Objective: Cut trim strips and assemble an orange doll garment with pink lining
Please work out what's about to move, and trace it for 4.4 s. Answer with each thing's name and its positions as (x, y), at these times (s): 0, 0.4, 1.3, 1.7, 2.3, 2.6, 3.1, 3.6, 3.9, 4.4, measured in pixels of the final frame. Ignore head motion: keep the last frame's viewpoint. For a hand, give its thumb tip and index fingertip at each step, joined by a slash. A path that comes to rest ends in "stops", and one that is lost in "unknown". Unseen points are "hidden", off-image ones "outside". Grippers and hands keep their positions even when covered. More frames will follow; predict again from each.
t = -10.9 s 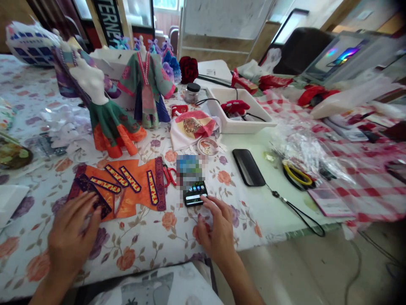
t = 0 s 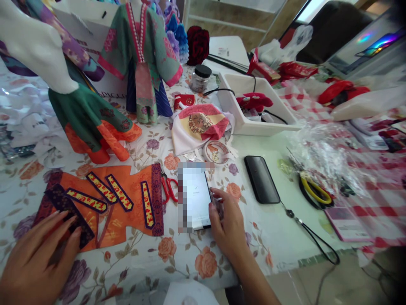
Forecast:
smartphone with lit screen: (196, 196) (198, 198) (197, 200) (199, 204) (199, 206) (197, 200) (198, 201) (198, 200) stops
right hand: (213, 205)/(212, 190) (190, 220)/(210, 198) (191, 218)/(214, 202) (192, 222)/(215, 207) (191, 234)/(216, 213) (187, 229)/(214, 209) (187, 228)/(213, 207) (185, 226)/(210, 203) stops

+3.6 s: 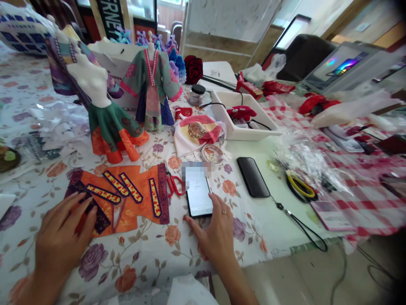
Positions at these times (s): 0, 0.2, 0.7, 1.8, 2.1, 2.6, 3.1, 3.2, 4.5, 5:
smartphone with lit screen: (199, 191) (199, 191) (199, 190) (199, 189) (198, 189) (198, 190) (215, 202) (224, 205) (229, 198) (229, 198)
right hand: (188, 215)/(209, 195) (189, 215)/(210, 194) (188, 215)/(209, 194) (189, 214)/(209, 194) (189, 213)/(209, 194) (187, 212)/(210, 194) (212, 221)/(233, 204) (220, 224)/(243, 208) (150, 193)/(150, 192) (150, 183)/(149, 184)

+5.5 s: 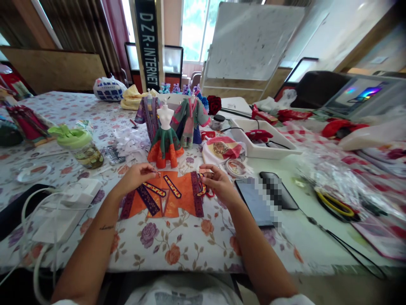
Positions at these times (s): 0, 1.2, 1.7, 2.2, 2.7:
red-handled scissors: (207, 188) (203, 166) stops
yellow patterned trim strip with purple edging: (202, 183) (193, 193) stops
yellow patterned trim strip with purple edging: (153, 173) (174, 203) stops
left hand: (159, 175)/(158, 175) (170, 173)/(166, 174) (181, 180)/(179, 175) stops
right hand: (201, 179)/(200, 169) (207, 166)/(207, 165) (260, 212)/(258, 203) (266, 221)/(266, 208) (256, 222)/(276, 207)

